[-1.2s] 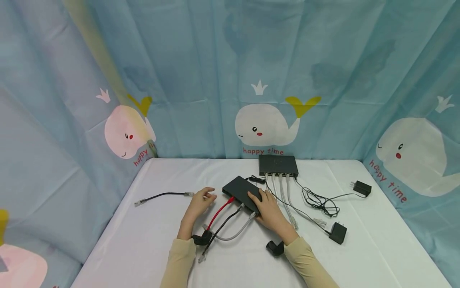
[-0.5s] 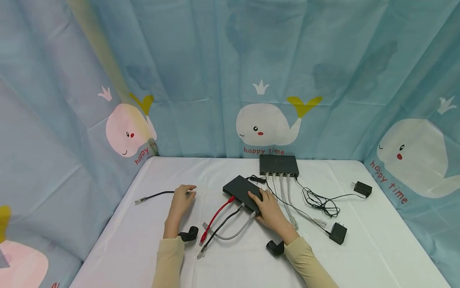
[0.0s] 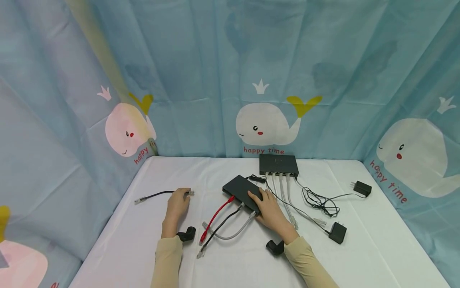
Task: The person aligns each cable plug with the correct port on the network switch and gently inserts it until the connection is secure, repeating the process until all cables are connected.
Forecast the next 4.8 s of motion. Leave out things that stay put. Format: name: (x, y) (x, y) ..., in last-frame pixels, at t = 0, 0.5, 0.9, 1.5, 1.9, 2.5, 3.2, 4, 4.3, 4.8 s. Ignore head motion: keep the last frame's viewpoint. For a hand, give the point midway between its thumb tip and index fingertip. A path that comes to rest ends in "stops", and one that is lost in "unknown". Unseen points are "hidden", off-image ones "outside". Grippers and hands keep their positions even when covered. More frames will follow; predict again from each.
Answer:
short black ethernet cable: (164, 192) (164, 194) (166, 199) (171, 207) (175, 213) (178, 219) (187, 225) (186, 231) (189, 225) (190, 225)
left hand: (183, 194) (185, 198) (190, 194) (198, 190) (205, 191) (211, 196) (217, 197) (217, 189) stops

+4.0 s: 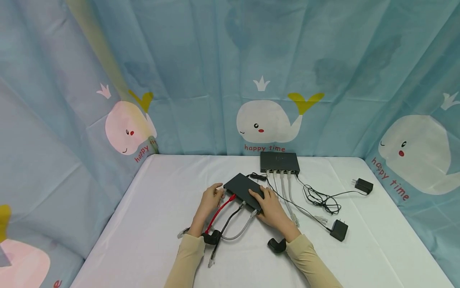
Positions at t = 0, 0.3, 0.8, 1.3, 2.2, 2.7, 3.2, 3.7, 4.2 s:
short black ethernet cable: (188, 230) (190, 223) (191, 223) (192, 222) (191, 216) (190, 215) (188, 213) (187, 211) (184, 205)
dark network switch with red, black and gray cables: (244, 190) (244, 190) (244, 191) (245, 191) (244, 194) (243, 197) (243, 202) (242, 205) (239, 206)
right hand: (249, 203) (249, 203) (248, 203) (248, 203) (248, 209) (246, 212) (246, 214) (244, 218) (240, 219)

